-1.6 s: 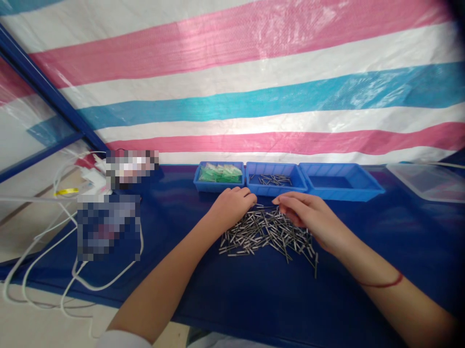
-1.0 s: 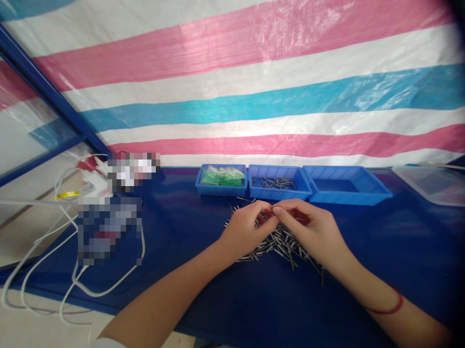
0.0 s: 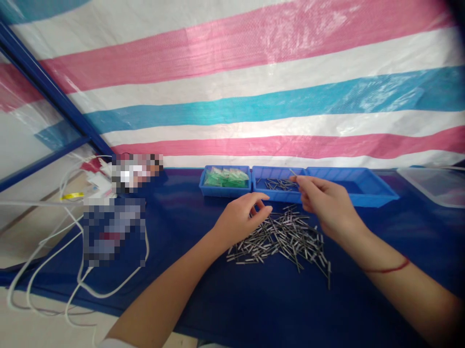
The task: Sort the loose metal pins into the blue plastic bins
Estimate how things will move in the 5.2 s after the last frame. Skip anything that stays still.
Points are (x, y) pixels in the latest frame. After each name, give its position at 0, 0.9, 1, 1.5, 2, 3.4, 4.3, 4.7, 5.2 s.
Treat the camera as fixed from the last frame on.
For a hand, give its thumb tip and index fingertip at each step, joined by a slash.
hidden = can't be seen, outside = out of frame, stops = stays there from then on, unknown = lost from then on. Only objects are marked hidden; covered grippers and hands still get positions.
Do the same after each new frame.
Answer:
small metal pin: hidden hidden hidden hidden (275, 213) (274, 217) (284, 183) hidden hidden
left hand: (271, 211)/(270, 201) (284, 213)/(285, 217) (283, 216)/(286, 219) (276, 214)/(271, 216) (273, 211)/(273, 214) (274, 223)/(270, 222) (260, 215)/(263, 215) (276, 214)/(281, 214) (275, 211)/(271, 215)
right hand: (297, 177)/(287, 180) (300, 197)/(292, 206) (298, 199)/(292, 208) (295, 200)/(290, 210) (280, 219)/(274, 219) (283, 220)/(273, 219) (293, 186)/(285, 189) (308, 196)/(299, 200) (301, 203)/(293, 208)

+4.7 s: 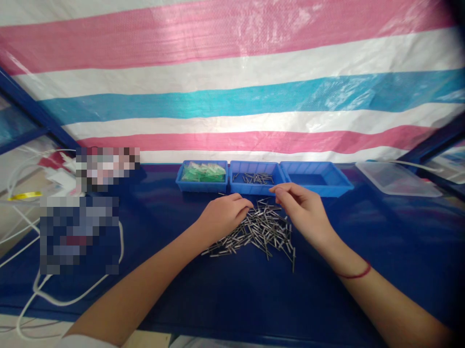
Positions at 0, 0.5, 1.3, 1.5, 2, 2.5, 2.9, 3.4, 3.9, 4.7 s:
small metal pin: hidden hidden (251, 214) (249, 213) (254, 178) hidden hidden hidden hidden hidden
left hand: (249, 208)/(255, 208) (250, 205)/(246, 209) (257, 219)/(253, 220) (252, 219)/(247, 218) (242, 207)/(240, 194) (248, 211)/(252, 211) (253, 212)/(250, 212) (247, 208)/(245, 211) (256, 214)/(253, 219) (254, 214)/(249, 213)
right hand: (277, 190)/(270, 194) (271, 197)/(265, 202) (256, 216)/(250, 216) (257, 216)/(250, 214) (256, 183)/(252, 187) (281, 184)/(275, 187) (275, 190)/(269, 195) (265, 201)/(259, 206) (254, 213)/(254, 214) (255, 214)/(248, 215)

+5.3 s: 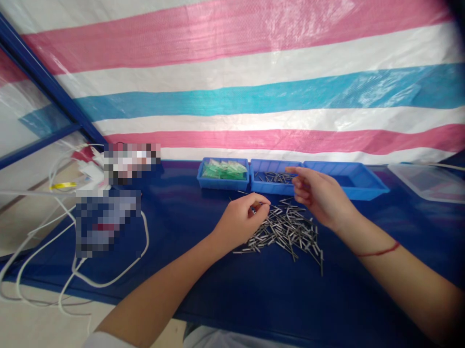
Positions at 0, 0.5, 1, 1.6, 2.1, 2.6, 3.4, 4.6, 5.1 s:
small metal pin: hidden hidden hidden (306, 192) (284, 206) (282, 214) (277, 189) hidden hidden
left hand: (269, 208)/(271, 209) (277, 203)/(278, 203) (307, 208)/(306, 208) (306, 198)/(305, 197) (283, 211)/(280, 209) (288, 221)/(287, 223) (267, 202)/(266, 204) (275, 210)/(269, 210) (275, 207)/(269, 208)
right hand: (294, 169)/(287, 171) (308, 184)/(301, 188) (312, 184)/(307, 189) (311, 188)/(304, 189) (291, 206)/(284, 207) (286, 216)/(283, 213) (282, 195)/(277, 201) (296, 193)/(290, 197) (284, 206)/(277, 204)

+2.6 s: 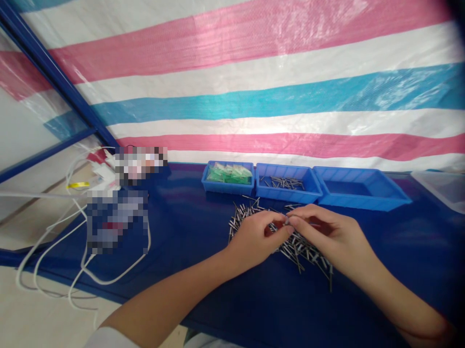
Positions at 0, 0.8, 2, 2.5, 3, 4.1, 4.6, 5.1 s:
small metal pin: (287, 221) (282, 196) hidden hidden hidden hidden hidden hidden
small metal pin: hidden hidden hidden hidden (283, 212) (286, 218) (293, 169) hidden
left hand: (294, 229)/(292, 231) (271, 209)/(270, 211) (281, 216)/(274, 217) (280, 213)/(275, 214) (282, 215)/(282, 216) (281, 215)/(286, 224) (269, 205)/(269, 204) (274, 220)/(276, 220)
right hand: (291, 224)/(288, 221) (288, 202)/(282, 207) (303, 201)/(297, 204) (290, 214)/(283, 210) (285, 219)/(278, 219) (290, 222)/(297, 230) (297, 165)/(294, 181) (308, 192)/(302, 199)

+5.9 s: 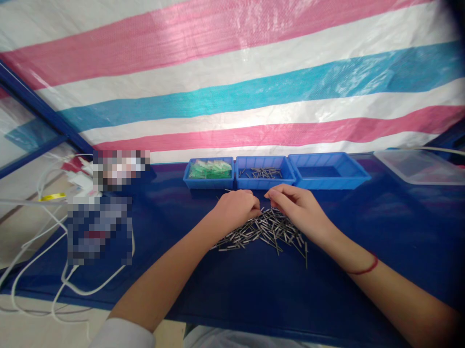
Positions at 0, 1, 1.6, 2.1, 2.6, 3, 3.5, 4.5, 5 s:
left hand: (261, 212)/(259, 213) (255, 207)/(249, 208) (259, 198)/(258, 208) (268, 210)/(267, 217) (270, 215)/(267, 223) (265, 209)/(264, 208) (258, 202)/(253, 190) (249, 227)/(252, 230) (250, 227)/(255, 228)
right hand: (270, 193)/(267, 202) (266, 197)/(264, 205) (261, 207)/(258, 208) (265, 205)/(264, 204) (266, 207)/(259, 207) (273, 205)/(264, 201) (264, 202)/(261, 208) (274, 185)/(267, 189) (262, 198)/(255, 202)

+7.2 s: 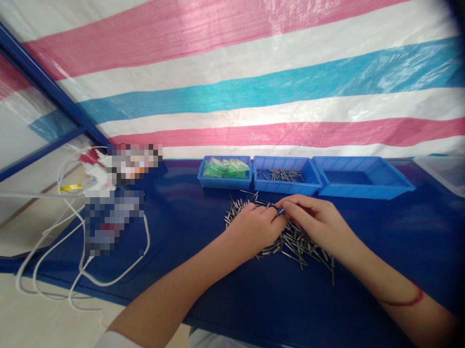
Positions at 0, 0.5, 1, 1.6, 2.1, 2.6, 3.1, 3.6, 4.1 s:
small metal pin: hidden (274, 203) (282, 202) (281, 206) (281, 202) (290, 179) hidden hidden hidden
left hand: (279, 225)/(281, 221) (269, 198)/(275, 197) (281, 209)/(284, 206) (286, 213)/(279, 211) (281, 205)/(273, 207) (257, 191)/(256, 187) (271, 218)/(271, 215) (272, 226)/(270, 226) (272, 231)/(273, 228)
right hand: (283, 205)/(277, 211) (277, 211)/(274, 212) (286, 204)/(283, 205) (288, 211)/(276, 205) (284, 209)/(274, 208) (293, 184)/(285, 189) (300, 172)/(294, 173) (302, 189)/(297, 193) (297, 194)/(290, 198)

